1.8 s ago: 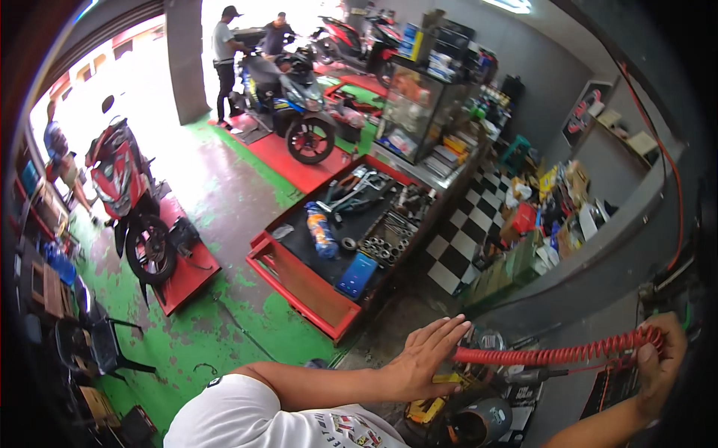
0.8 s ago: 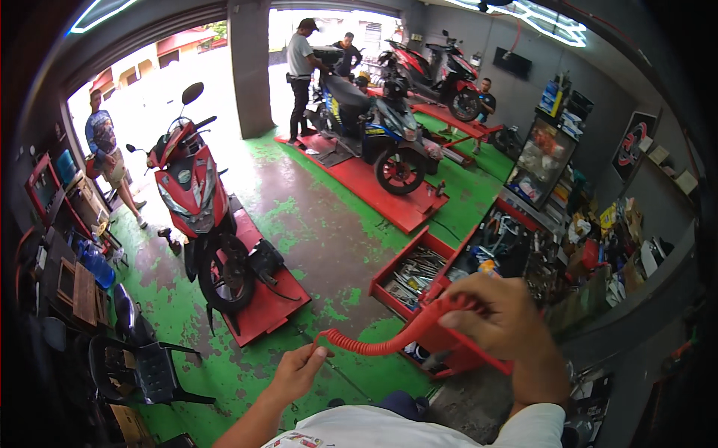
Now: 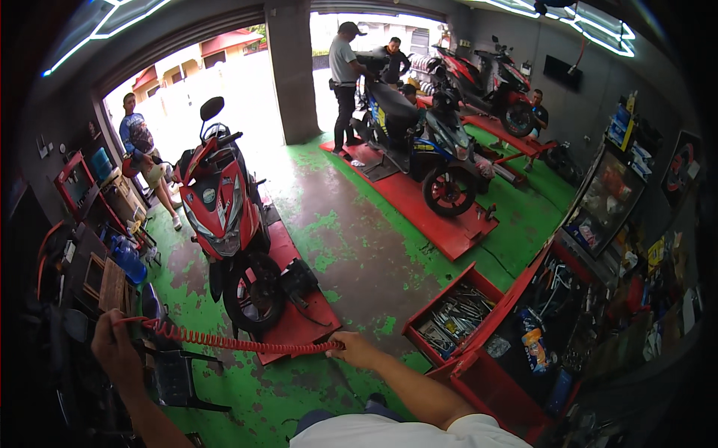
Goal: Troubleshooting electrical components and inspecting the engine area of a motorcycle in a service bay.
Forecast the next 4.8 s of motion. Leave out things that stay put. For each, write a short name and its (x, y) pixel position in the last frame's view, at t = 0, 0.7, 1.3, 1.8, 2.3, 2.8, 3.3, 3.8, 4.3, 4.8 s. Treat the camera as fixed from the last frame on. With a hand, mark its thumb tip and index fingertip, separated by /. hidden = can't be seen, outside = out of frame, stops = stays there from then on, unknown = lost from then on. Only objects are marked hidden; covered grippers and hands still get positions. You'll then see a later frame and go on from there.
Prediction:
circuit tester with red coiled cord: (238, 345) (188, 341) (198, 304) (291, 208) (363, 254) (365, 207) (351, 146) (321, 128) (287, 133) (280, 146)
right hand: (327, 354)/(331, 345) (349, 334)/(353, 330) (361, 288)/(368, 294) (413, 229)/(415, 242) (437, 250)/(438, 245) (422, 207)/(426, 205) (351, 150)/(357, 148) (324, 133)/(328, 132) (296, 136)/(298, 135) (293, 123)/(292, 120)

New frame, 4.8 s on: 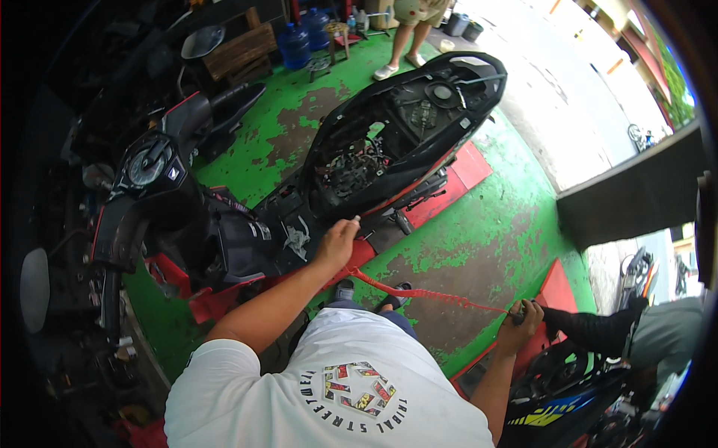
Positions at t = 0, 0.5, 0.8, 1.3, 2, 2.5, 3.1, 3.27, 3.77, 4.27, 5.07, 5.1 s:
circuit tester with red coiled cord: (426, 295) (404, 276) (397, 252) (385, 267) (398, 195) (395, 189) (406, 186) (412, 189) (410, 190) (409, 193) (404, 198) (404, 199)
left hand: (352, 223)/(353, 230) (312, 210)/(311, 214) (320, 206)/(311, 205) (303, 246)/(300, 250) (310, 259)/(300, 262) (315, 242)/(304, 241) (341, 195)/(334, 195) (345, 190)/(340, 189) (323, 209)/(316, 210) (328, 206)/(322, 209) (313, 214)/(311, 216) (314, 214)/(312, 216)
right hand: (517, 304)/(527, 302) (514, 256)/(524, 251) (494, 261)/(505, 253) (489, 220)/(502, 210) (462, 102)/(468, 87) (470, 89)/(476, 80) stops

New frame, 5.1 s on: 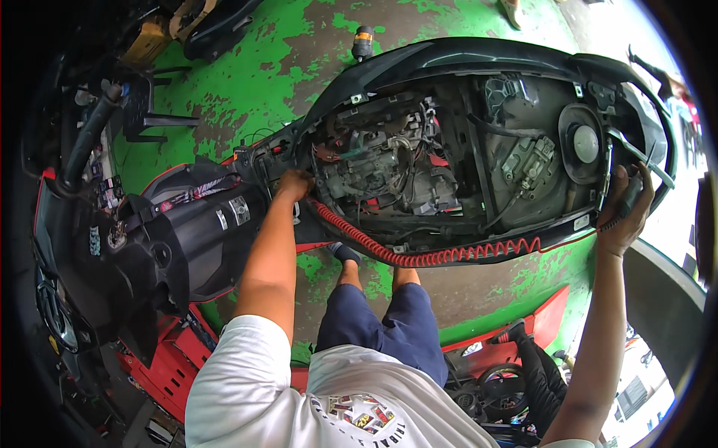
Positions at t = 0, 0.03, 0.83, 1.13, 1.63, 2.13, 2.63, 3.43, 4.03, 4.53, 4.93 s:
circuit tester with red coiled cord: (429, 259) (428, 260) (428, 261) (432, 260) (439, 258) (438, 257) (438, 258) (440, 256) (441, 256) (439, 239) (424, 257)
left hand: (312, 181)/(309, 180) (313, 181)/(311, 180) (311, 179)/(310, 179) (299, 186)/(298, 186) (337, 187)/(330, 185) (339, 187)/(336, 187) (345, 191)/(341, 188) (349, 195)/(342, 191) (351, 196)/(341, 187) (290, 240)/(281, 235) (142, 408)/(133, 395)

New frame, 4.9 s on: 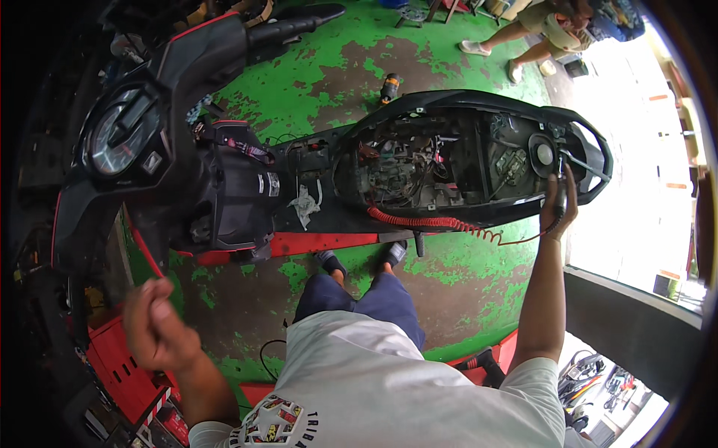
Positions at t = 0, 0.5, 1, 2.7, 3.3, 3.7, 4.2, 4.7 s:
circuit tester with red coiled cord: (443, 222) (443, 190) (402, 156) (413, 179) (422, 208) (424, 209) (433, 207) (432, 206)
left hand: (152, 303)/(146, 283) (54, 328)/(51, 317) (76, 265)/(51, 248) unknown
right hand: (553, 176)/(565, 166) (483, 161)/(480, 164) (440, 136)/(446, 139) (452, 159)/(453, 141) (477, 184)/(478, 169) stops

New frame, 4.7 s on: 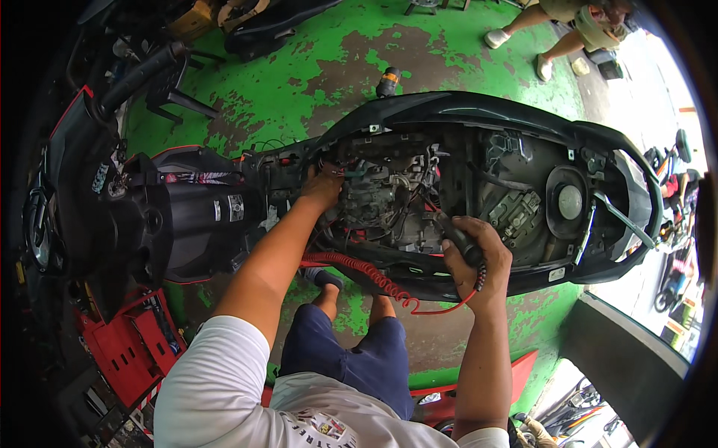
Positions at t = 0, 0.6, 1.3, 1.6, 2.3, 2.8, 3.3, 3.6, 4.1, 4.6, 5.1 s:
circuit tester with red coiled cord: (376, 276) (380, 275) (371, 270) (370, 268) (330, 247) (325, 222) (335, 229) (334, 231) (330, 232) (322, 231) (310, 222)
right hand: (453, 247)/(461, 223) (452, 245)/(460, 222) (453, 242)/(463, 220) (455, 240)/(464, 219) (381, 224)/(381, 212) (362, 202)/(364, 194) (350, 192)/(353, 186) (352, 195)/(353, 187) (350, 193)/(346, 184) (353, 195)/(351, 185) (355, 183)/(355, 171)

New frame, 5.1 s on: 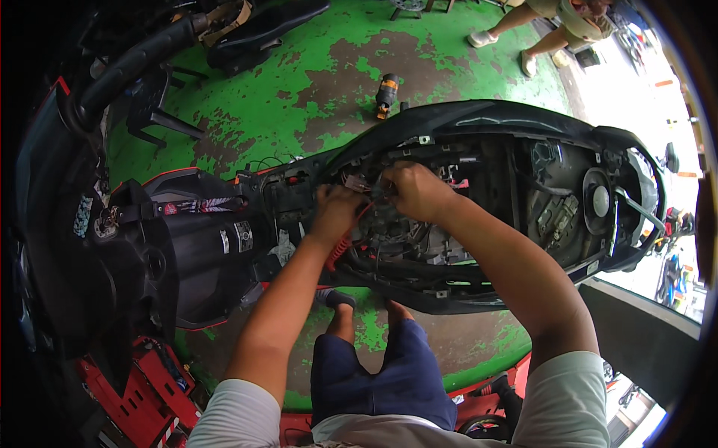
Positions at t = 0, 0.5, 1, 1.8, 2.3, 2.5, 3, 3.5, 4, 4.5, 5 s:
circuit tester with red coiled cord: (341, 246) (359, 252) (368, 290) (357, 301) (355, 298) (350, 300) (334, 304) (337, 287) (339, 288) (342, 297) (353, 310)
left hand: (351, 210)/(361, 197) (354, 211)/(360, 207) (329, 205)/(335, 201) (366, 204)/(371, 200) (354, 206)/(358, 195) (346, 209)/(353, 201) (347, 211)/(357, 200) (340, 210)/(351, 207) (360, 213)/(362, 209) (356, 215)/(334, 188) (355, 221)/(351, 210)
right hand: (388, 199)/(384, 186) (419, 231)/(430, 213) (405, 271)/(404, 251) (405, 268)/(404, 251) (400, 269)/(398, 252) (390, 277)/(389, 259) (361, 294)/(362, 277) (359, 271)/(362, 253) (359, 258)/(364, 242) (360, 269)/(365, 251) (366, 298)/(369, 279)

